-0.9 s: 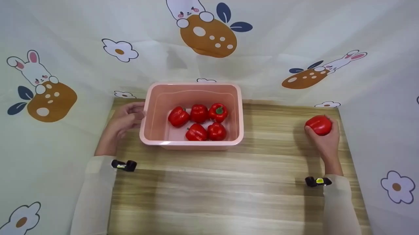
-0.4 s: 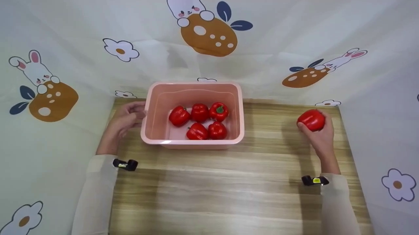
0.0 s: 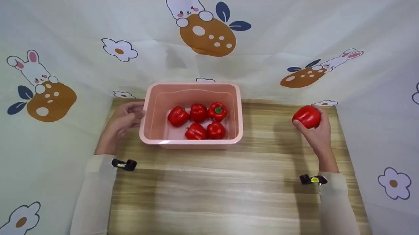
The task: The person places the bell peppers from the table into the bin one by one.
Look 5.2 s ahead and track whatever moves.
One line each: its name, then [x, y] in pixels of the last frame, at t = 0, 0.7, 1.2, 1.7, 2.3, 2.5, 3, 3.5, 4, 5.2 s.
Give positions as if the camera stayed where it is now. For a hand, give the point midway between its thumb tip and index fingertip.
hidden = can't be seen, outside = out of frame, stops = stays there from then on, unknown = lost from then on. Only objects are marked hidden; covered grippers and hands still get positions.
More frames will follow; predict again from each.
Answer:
red bell pepper: [307, 117] [294, 110] [281, 108] [267, 105] [250, 104] [245, 103] [235, 103] [223, 104] [220, 102] [203, 127]
right hand: [301, 115] [287, 109] [273, 107] [258, 105] [241, 104] [236, 104] [225, 103] [213, 104] [209, 105] [218, 99]

